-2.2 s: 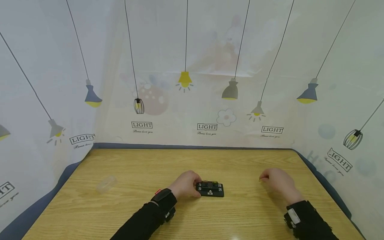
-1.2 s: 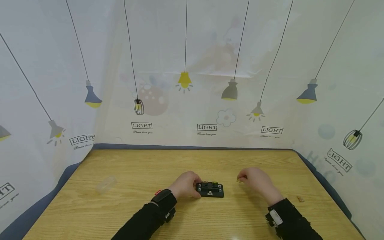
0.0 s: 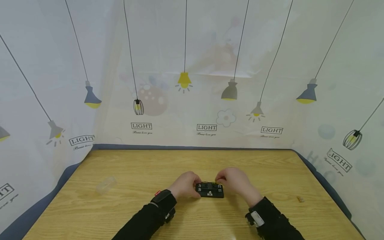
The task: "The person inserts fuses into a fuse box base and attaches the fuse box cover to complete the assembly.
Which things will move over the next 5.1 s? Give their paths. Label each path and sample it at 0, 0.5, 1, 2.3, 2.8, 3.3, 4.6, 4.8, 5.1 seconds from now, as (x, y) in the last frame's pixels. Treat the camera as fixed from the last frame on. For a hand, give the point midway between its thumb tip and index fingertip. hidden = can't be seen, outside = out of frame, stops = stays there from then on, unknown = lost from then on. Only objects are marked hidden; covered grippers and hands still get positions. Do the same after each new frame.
small yellow blade fuse: (217, 183) (209, 183) (206, 184) hidden hidden hidden hidden hidden hidden
right hand: (216, 178) (210, 180) (206, 180) stops

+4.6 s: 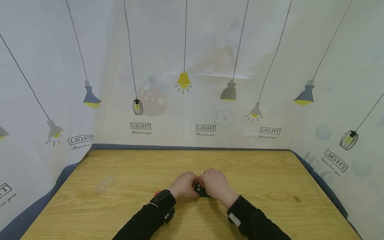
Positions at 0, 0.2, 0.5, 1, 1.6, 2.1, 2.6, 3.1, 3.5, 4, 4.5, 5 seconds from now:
right hand: (204, 181) (204, 180) (203, 181) (203, 182) (221, 177) (240, 178) (258, 183) (275, 184) (287, 185) (291, 193) stops

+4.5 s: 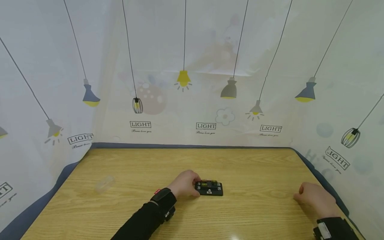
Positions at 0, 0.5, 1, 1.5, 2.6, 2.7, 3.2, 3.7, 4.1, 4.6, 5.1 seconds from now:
small amber blade fuse: hidden hidden hidden hidden (292, 191) (289, 190) (277, 186) (262, 183) (253, 181) (238, 180) (225, 182)
right hand: (292, 193) (294, 194) (294, 193) (294, 192) (287, 187) (285, 186) (273, 182) (260, 180) (251, 178) (238, 177) (225, 178)

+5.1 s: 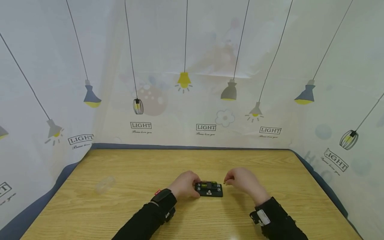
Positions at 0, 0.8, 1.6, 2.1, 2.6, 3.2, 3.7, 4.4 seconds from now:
small amber blade fuse: (225, 183) (215, 184) (213, 185) hidden hidden hidden hidden hidden
right hand: (225, 180) (215, 180) stops

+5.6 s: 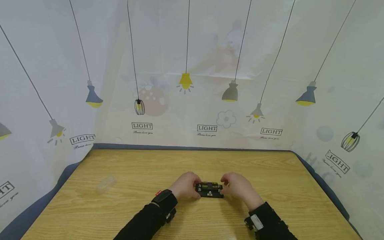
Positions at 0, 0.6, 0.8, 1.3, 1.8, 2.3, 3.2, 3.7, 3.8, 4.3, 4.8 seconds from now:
left hand: (201, 187) (201, 187) (201, 187) (201, 187) (200, 186) (188, 181) (152, 171) (125, 171) (122, 171) (114, 175) (111, 178)

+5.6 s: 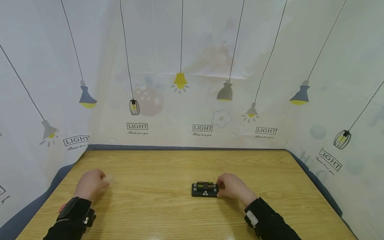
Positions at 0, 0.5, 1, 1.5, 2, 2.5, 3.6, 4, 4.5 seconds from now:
clear plastic fuse box cover: (105, 181) (119, 177) (135, 174) (149, 175) (161, 177) (174, 176) (201, 178) (205, 179) (206, 181)
left hand: (110, 178) (126, 174) (141, 171) (155, 172) (167, 174) (179, 173) (203, 175) (206, 177) (208, 178)

